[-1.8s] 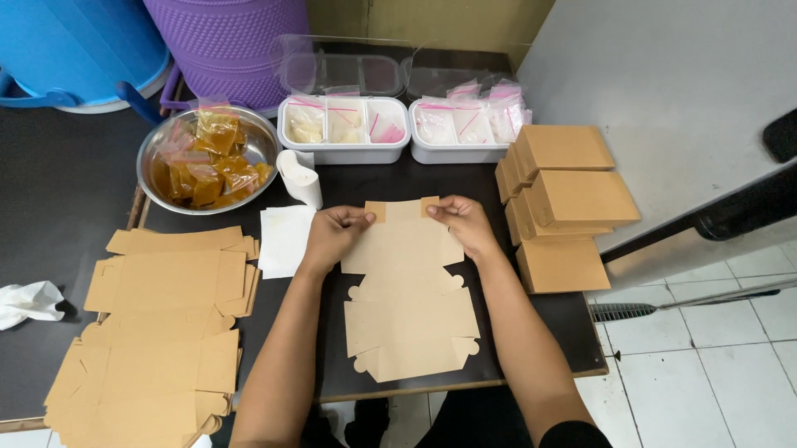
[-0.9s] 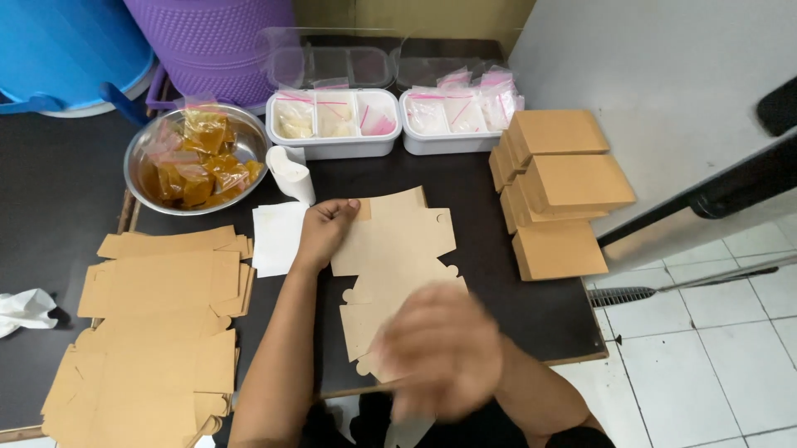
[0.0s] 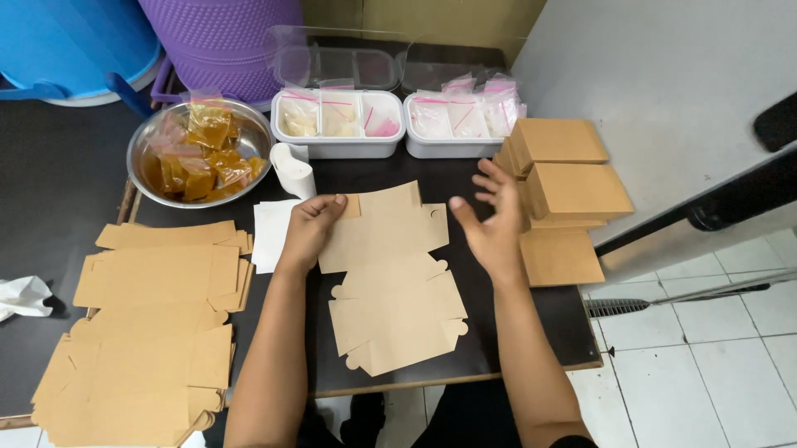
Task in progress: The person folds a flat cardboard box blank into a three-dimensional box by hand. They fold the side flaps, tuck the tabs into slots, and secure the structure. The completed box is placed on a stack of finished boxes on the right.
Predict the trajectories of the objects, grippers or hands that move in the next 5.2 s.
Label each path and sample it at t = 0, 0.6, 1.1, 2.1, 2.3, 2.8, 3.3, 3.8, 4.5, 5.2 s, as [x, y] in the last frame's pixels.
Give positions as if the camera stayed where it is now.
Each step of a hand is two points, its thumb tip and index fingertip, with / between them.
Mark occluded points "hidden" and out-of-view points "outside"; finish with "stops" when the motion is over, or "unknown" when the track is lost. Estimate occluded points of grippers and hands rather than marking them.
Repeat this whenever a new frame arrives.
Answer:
brown cardboard box blank: [390, 274] [398, 245] [393, 250] [389, 248] [388, 247] [385, 243] [392, 249] [398, 255] [391, 239] [407, 240]
left hand: [347, 198]/[351, 199] [368, 216]/[364, 210] [370, 212]/[366, 206] [372, 208]/[366, 206] [370, 207]/[364, 206] [364, 205]/[359, 201] [364, 217]/[362, 217] [368, 223]/[365, 223] [363, 200]/[358, 200] [347, 195]/[367, 183]
right hand: [453, 201]/[488, 163] [428, 200]/[438, 201] [458, 190]/[437, 190] [424, 211]/[424, 218] [421, 216]/[424, 222] [413, 224]/[416, 217] [427, 207]/[427, 213] [443, 196]/[438, 202] [418, 219]/[418, 213] [419, 217]/[441, 181]

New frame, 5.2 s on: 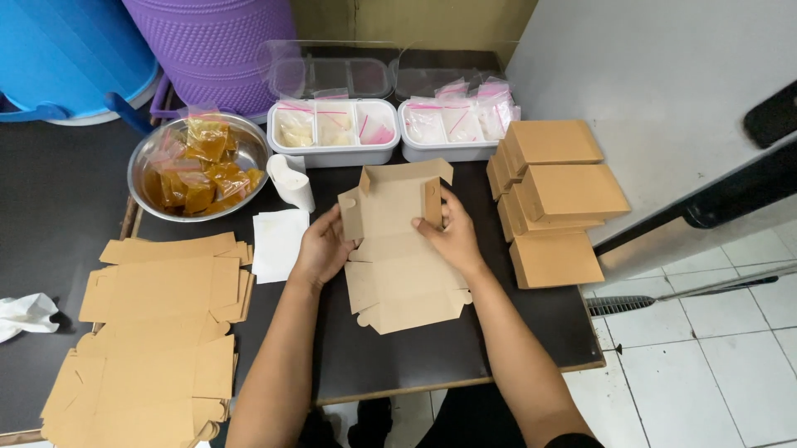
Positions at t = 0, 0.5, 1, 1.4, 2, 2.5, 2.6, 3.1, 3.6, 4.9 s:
left hand: [340, 203]/[361, 190] [356, 206]/[362, 204] [364, 211]/[373, 213] [359, 217]/[367, 219] [375, 229]/[372, 212] [359, 211]/[365, 211] [356, 210]/[362, 207] [340, 208]/[349, 204] [371, 217]/[366, 215] [362, 215]/[359, 227]
right hand: [414, 222]/[435, 185] [403, 237]/[419, 193] [411, 229]/[427, 190] [413, 227]/[430, 189] [418, 221]/[434, 185] [410, 234]/[423, 193] [409, 237]/[421, 195] [406, 240]/[415, 200] [452, 203]/[435, 189] [425, 215]/[429, 223]

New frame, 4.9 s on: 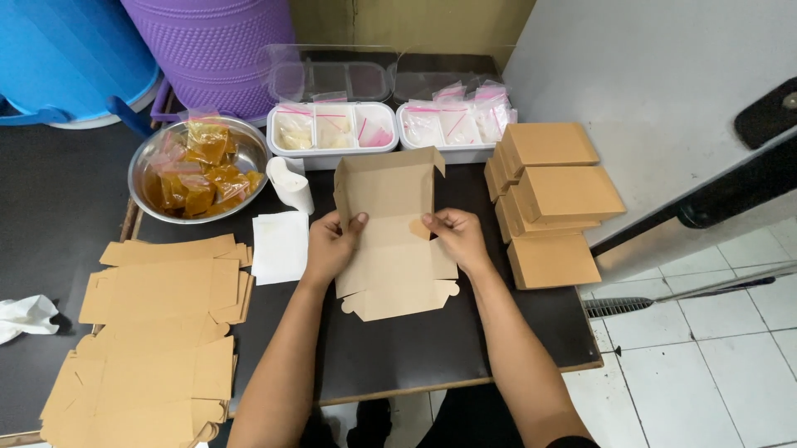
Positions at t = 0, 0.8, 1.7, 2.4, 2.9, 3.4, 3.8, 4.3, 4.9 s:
left hand: [360, 216]/[358, 228] [355, 213]/[355, 223] [357, 221]/[365, 215] [369, 232]/[370, 232] [378, 245]/[372, 246] [376, 240]/[370, 241] [382, 239]/[374, 241] [391, 242]/[379, 250] [383, 237]/[378, 243]
right hand: [423, 216]/[428, 224] [410, 236]/[422, 243] [430, 217]/[435, 232] [429, 222]/[434, 232] [423, 224]/[431, 235] [424, 222]/[429, 234] [423, 220]/[429, 232] [426, 218]/[430, 228] [429, 218]/[432, 229]

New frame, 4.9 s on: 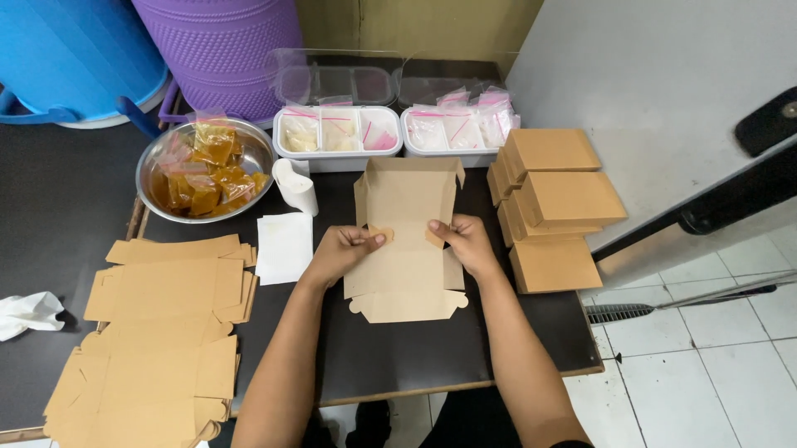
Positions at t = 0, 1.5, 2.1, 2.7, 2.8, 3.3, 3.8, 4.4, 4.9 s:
brown cardboard box blank: [406, 238] [415, 231] [422, 227] [421, 226] [422, 224] [429, 216] [434, 212] [431, 214] [424, 219]
left hand: [386, 240]/[381, 247] [358, 227]/[380, 223] [385, 244]/[399, 240] [399, 247]/[407, 253] [400, 244]/[407, 253] [393, 255]/[394, 265] [396, 258]/[402, 254] [397, 253]/[401, 242] [387, 243]/[391, 246]
right hand: [432, 222]/[435, 233] [441, 205]/[442, 216] [448, 205]/[449, 213] [444, 197]/[446, 210] [447, 198]/[448, 210] [454, 195]/[453, 204] [459, 192]/[459, 200] [457, 194]/[454, 204] [449, 197]/[448, 206]

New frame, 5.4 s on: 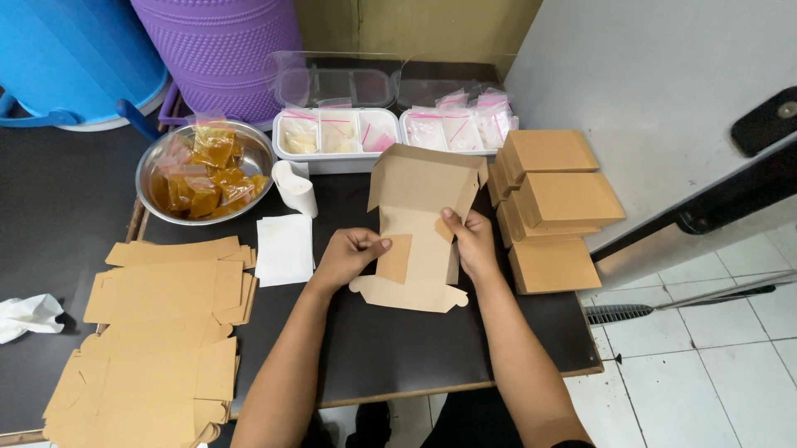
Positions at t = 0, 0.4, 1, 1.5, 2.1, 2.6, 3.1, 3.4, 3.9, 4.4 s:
brown cardboard box blank: [417, 227] [416, 227] [401, 242] [370, 219] [377, 219] [374, 220] [358, 212] [346, 212] [345, 214] [358, 217]
left hand: [385, 246]/[385, 247] [384, 247]/[385, 244] [383, 228]/[391, 233] [348, 202]/[361, 217] [358, 208]/[365, 225] [355, 213]/[365, 230] [341, 198]/[353, 213] [326, 194]/[339, 199] [332, 201]/[345, 198] [337, 206]/[359, 201]
right hand: [441, 204]/[440, 213] [439, 207]/[438, 216] [421, 223]/[422, 230] [456, 206]/[446, 219] [413, 232]/[415, 236] [407, 242]/[414, 248] [445, 215]/[437, 222] [550, 242]/[548, 244] [412, 266]/[403, 236] [523, 374]/[524, 403]

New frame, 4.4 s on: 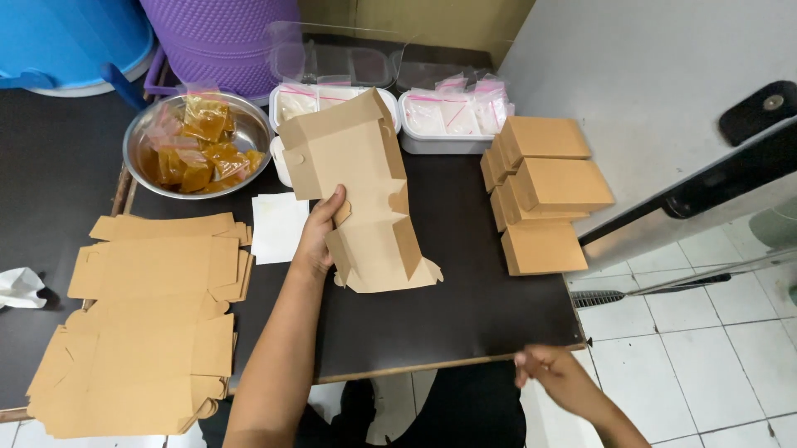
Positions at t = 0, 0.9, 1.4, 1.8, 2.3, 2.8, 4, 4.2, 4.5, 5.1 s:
brown cardboard box blank: [361, 199] [364, 198] [355, 193] [354, 192] [365, 197] [372, 205] [326, 178] [326, 176] [320, 174] [315, 173]
left hand: [342, 188]/[362, 184] [342, 190]/[349, 209] [334, 183]/[345, 197] [335, 174]/[346, 186] [349, 182]/[358, 195] [352, 193]/[361, 207] [302, 161]/[311, 183] [300, 160]/[306, 183] [294, 162]/[300, 183] [290, 160]/[294, 185]
right hand: [519, 355]/[519, 382] [398, 229]/[402, 232] [395, 230]/[398, 229] [393, 231]/[398, 228] [401, 226]/[405, 232] [407, 222]/[407, 228] [402, 217]/[397, 223] [402, 216]/[395, 222] [402, 218]/[395, 223] [401, 217]/[393, 231]

